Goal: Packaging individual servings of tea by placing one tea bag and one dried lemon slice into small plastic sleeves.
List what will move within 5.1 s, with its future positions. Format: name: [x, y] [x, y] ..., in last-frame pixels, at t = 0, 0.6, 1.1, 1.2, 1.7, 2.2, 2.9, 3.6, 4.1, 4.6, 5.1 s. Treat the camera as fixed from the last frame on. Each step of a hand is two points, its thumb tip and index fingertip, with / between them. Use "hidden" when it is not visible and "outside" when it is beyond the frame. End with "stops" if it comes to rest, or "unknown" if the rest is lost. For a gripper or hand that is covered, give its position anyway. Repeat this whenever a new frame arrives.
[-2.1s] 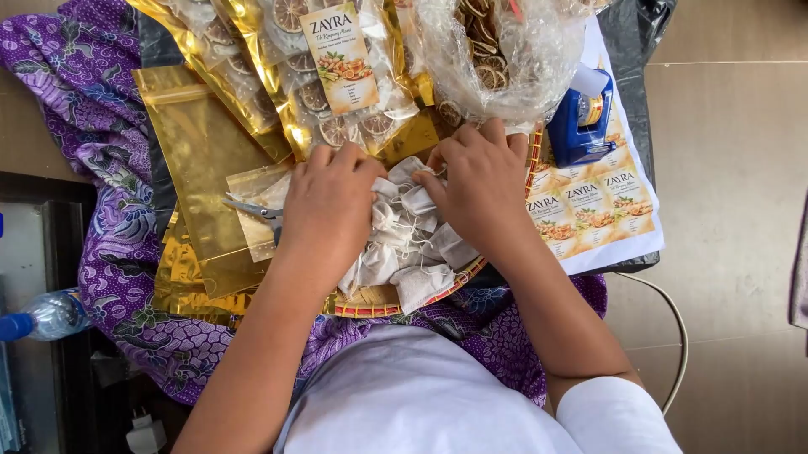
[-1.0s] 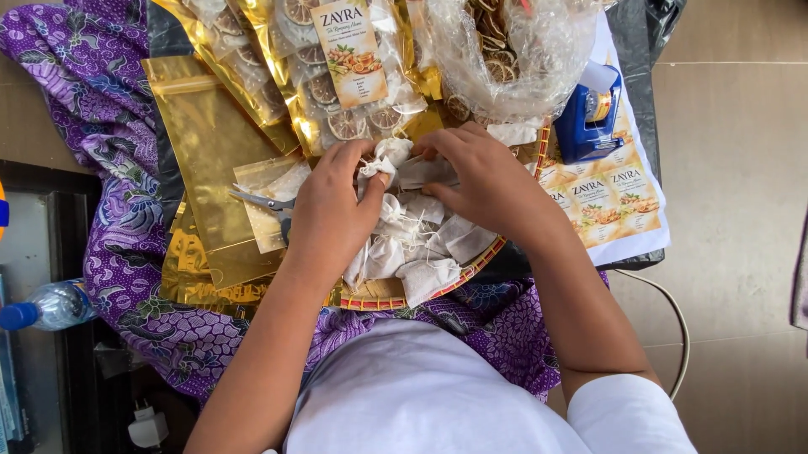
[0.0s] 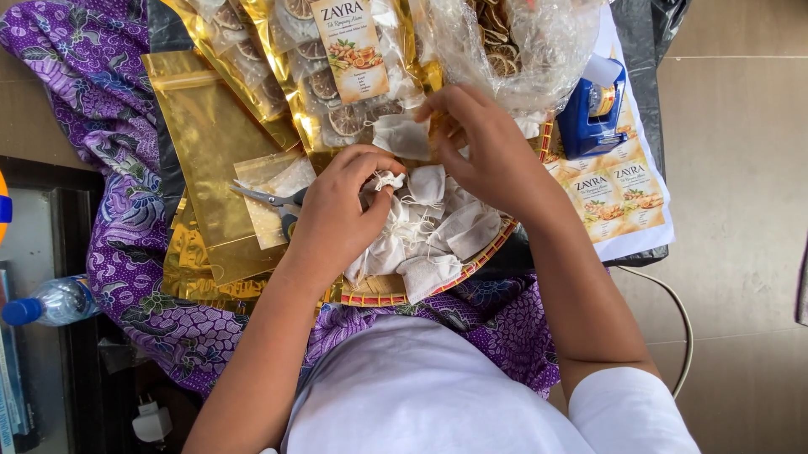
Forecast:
white drawstring tea bag: [384, 184] [375, 169] [368, 166] [366, 154] [366, 154] [366, 154] [366, 154] [366, 154] hidden hidden hidden
white drawstring tea bag: [427, 184] [427, 184] [419, 190] [419, 190] [416, 160] [415, 157] [415, 157] [415, 157] hidden hidden hidden
white drawstring tea bag: hidden [386, 210] [386, 210] [386, 210] [389, 189] [389, 183] [385, 192] [383, 193] hidden hidden hidden
white drawstring tea bag: hidden hidden hidden hidden [427, 204] [422, 203] [437, 141] [425, 177] [425, 177] [425, 177] hidden
white drawstring tea bag: [512, 132] [512, 132] [512, 132] [512, 132] [512, 132] [512, 132] [507, 136] [503, 139] [511, 147] [466, 136] [452, 152]
left hand: [385, 198]/[397, 177] [375, 178]/[385, 156] [357, 176]/[368, 117] [355, 178]/[364, 116] [380, 188]/[384, 159] [409, 218]/[378, 181] [383, 205]/[379, 190] [395, 198]/[386, 160] [419, 195]/[415, 168] [413, 196]/[411, 172] [433, 180]/[400, 111]
right hand: [444, 143]/[423, 120] [421, 146]/[426, 130] [431, 248]/[419, 189] [427, 232]/[418, 197] [417, 144]/[411, 109] [437, 209]/[432, 188] [457, 158]/[453, 127] [528, 155]/[514, 141] [519, 160]/[528, 146] [477, 149]/[462, 94] [498, 162]/[464, 124]

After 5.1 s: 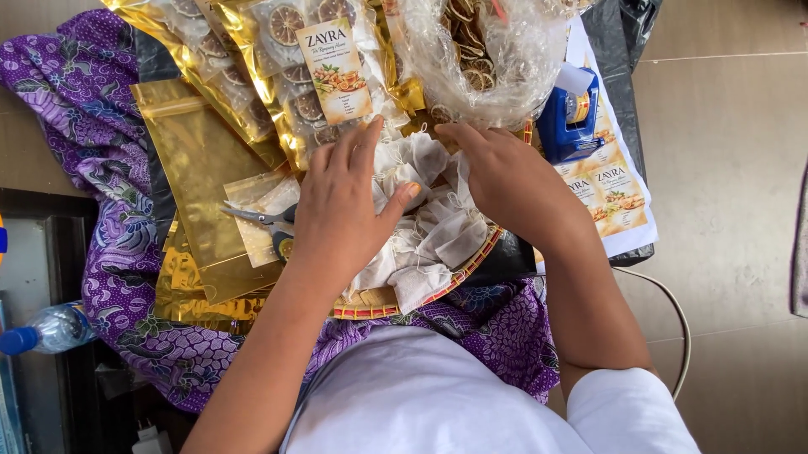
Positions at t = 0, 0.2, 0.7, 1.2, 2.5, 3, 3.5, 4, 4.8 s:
black and green scissors: [269, 221] [269, 221] [269, 221] [269, 221] [269, 221] [269, 221] [269, 221] [269, 221] [285, 214]
left hand: [412, 186]/[375, 121] [421, 188]/[387, 123] [430, 189]/[426, 159] [425, 190]/[432, 182] [382, 259]/[377, 165] [376, 194]/[391, 166] [389, 231]/[393, 203] [348, 261]/[354, 234] [293, 256]/[288, 221]
right hand: [474, 166]/[439, 131] [480, 177]/[449, 136] [468, 192]/[459, 155] [461, 169]/[465, 135] [462, 236]/[422, 189] [422, 176]/[413, 162] [430, 239]/[423, 202] [401, 243]/[382, 218] [335, 224]/[317, 195]

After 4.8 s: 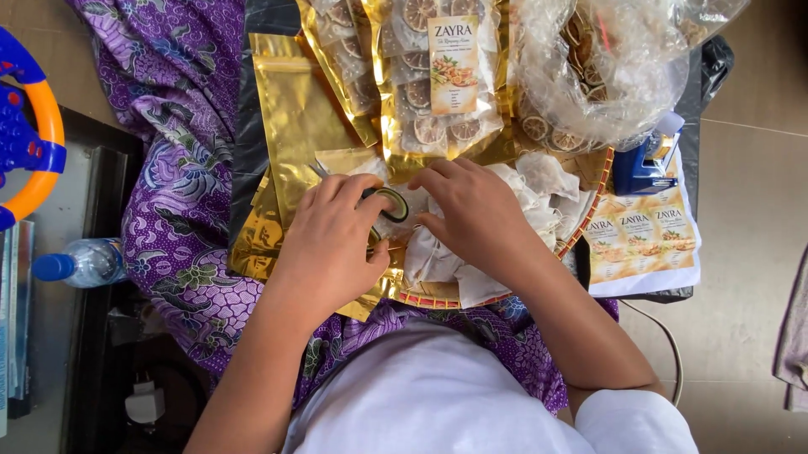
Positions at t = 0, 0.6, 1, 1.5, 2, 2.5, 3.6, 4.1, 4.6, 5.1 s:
small dotted clear plastic sleeve: [407, 204] [409, 201] [452, 149] [487, 56] [494, 80] [485, 93] [491, 92] [469, 89] [461, 70] [465, 78]
white drawstring tea bag: hidden hidden [426, 212] [426, 212] [426, 212] [426, 212] [426, 212] [426, 212] [419, 215] [464, 194]
black and green scissors: [369, 198] [365, 202] [346, 197] stops
left hand: [380, 242]/[384, 206] [375, 247]/[381, 224] [444, 161]/[428, 157] [501, 69]/[498, 55] [506, 84]/[497, 85] [505, 95]/[500, 91] [498, 115]/[497, 94] [473, 80]/[471, 74] [472, 69]/[460, 65] [474, 81]/[467, 77]
right hand: [425, 219]/[416, 187] [436, 204]/[430, 187] [492, 162]/[493, 146] [557, 87]/[586, 44] [523, 100]/[550, 76] [537, 93]/[545, 85] [587, 67]/[603, 64] [531, 95]/[544, 89] [451, 216]/[435, 186] [493, 196]/[475, 160]

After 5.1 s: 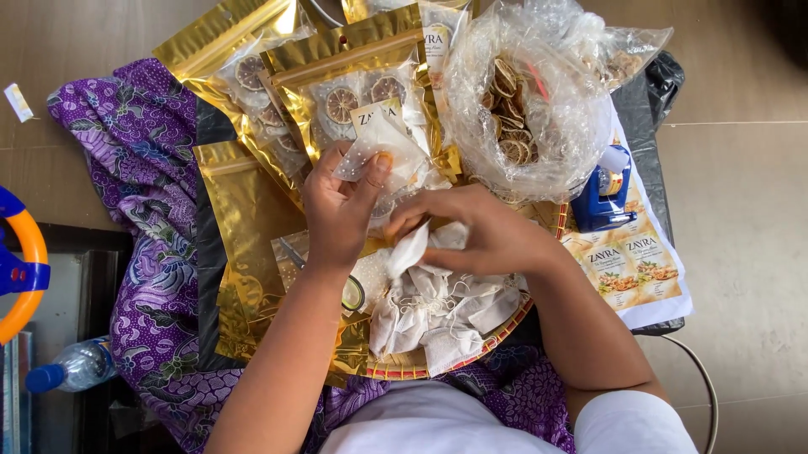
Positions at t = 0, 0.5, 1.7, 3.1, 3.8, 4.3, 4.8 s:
small dotted clear plastic sleeve: [386, 151] [410, 171] [406, 170] [397, 186] [400, 181] stops
white drawstring tea bag: [408, 251] [480, 129] [461, 130] [422, 156] [408, 171] [400, 181] [398, 184]
left hand: [383, 160]/[381, 156] [416, 182]/[405, 172] [421, 175]/[413, 169] [418, 183]/[406, 154] [412, 177]/[402, 145] [403, 167]/[397, 137] [403, 167]/[402, 149]
right hand: [418, 257]/[392, 230] [473, 148]/[477, 122] [455, 158]/[457, 136] [420, 171]/[454, 139] [434, 147]/[441, 144] [401, 188]/[413, 162] [400, 188]/[416, 179]

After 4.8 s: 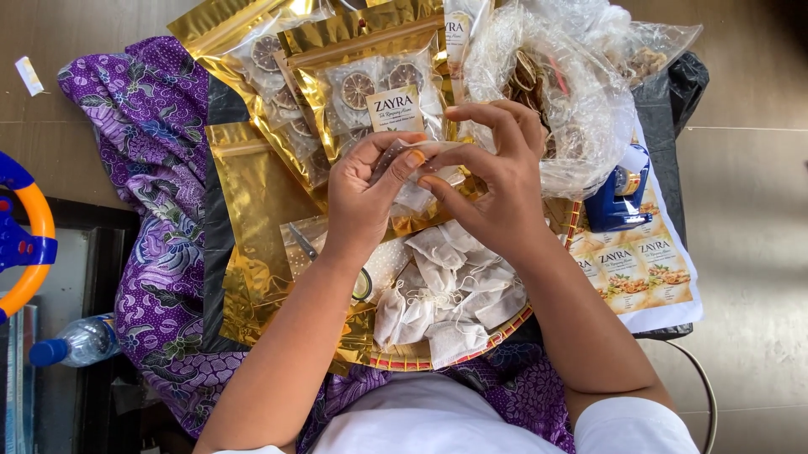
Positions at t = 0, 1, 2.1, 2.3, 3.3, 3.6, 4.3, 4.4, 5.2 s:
small dotted clear plastic sleeve: [414, 164] [446, 152] [430, 154] [430, 153] [433, 165] [432, 163] [432, 162] [433, 163] [437, 156]
white drawstring tea bag: [412, 174] [439, 165] [426, 160] [426, 159] [429, 172] [428, 171] [428, 170] [429, 171] [430, 163]
dried lemon slice: hidden hidden hidden hidden [478, 126] [462, 138] [453, 152] [452, 154] [448, 156]
left hand: [419, 156]/[420, 138] [412, 172]/[434, 109] [421, 167]/[409, 134] [421, 168]/[411, 136] [437, 174]/[429, 151] [437, 171]/[428, 148] [435, 172]/[429, 148] [433, 174]/[431, 142] [438, 186]/[430, 118]
right hand: [415, 176]/[432, 168] [467, 177]/[450, 143] [508, 134]/[526, 98] [506, 132]/[522, 86] [495, 125]/[503, 103] [460, 170]/[474, 117] [466, 148]/[471, 132] [465, 145]/[468, 133] [452, 166]/[467, 150]

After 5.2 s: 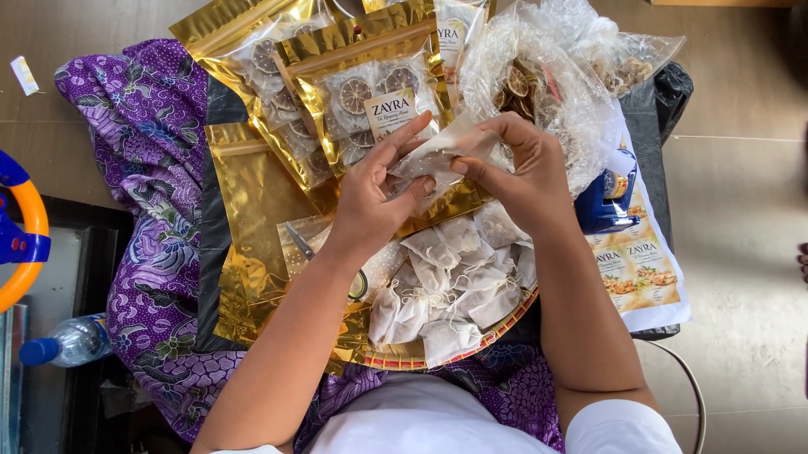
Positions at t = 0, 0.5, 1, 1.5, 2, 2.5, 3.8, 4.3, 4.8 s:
small dotted clear plastic sleeve: [433, 158] [431, 159] [434, 155] [433, 158] [439, 166] [434, 161] [435, 171] [436, 170] [437, 128]
white drawstring tea bag: [425, 164] [425, 163] [426, 165] [427, 168] [434, 179] [430, 174] [432, 174] [434, 172] [434, 132]
dried lemon slice: [443, 158] [435, 168] [439, 162] [433, 167] [436, 182] [431, 174] [437, 170] [440, 168] [439, 129]
left hand: [433, 187]/[426, 120] [421, 168]/[423, 121] [426, 176]/[426, 125] [436, 178]/[428, 134] [425, 174]/[423, 151] [409, 153]/[411, 154] [410, 151]/[414, 149] [407, 148]/[377, 117] [439, 179]/[411, 128]
right hand: [447, 167]/[462, 151] [448, 173]/[464, 152] [453, 159]/[465, 153] [436, 168]/[448, 151] [444, 161]/[448, 152] [451, 156]/[471, 119] [454, 146]/[457, 144] [461, 145]/[476, 120] [454, 160]/[451, 119]

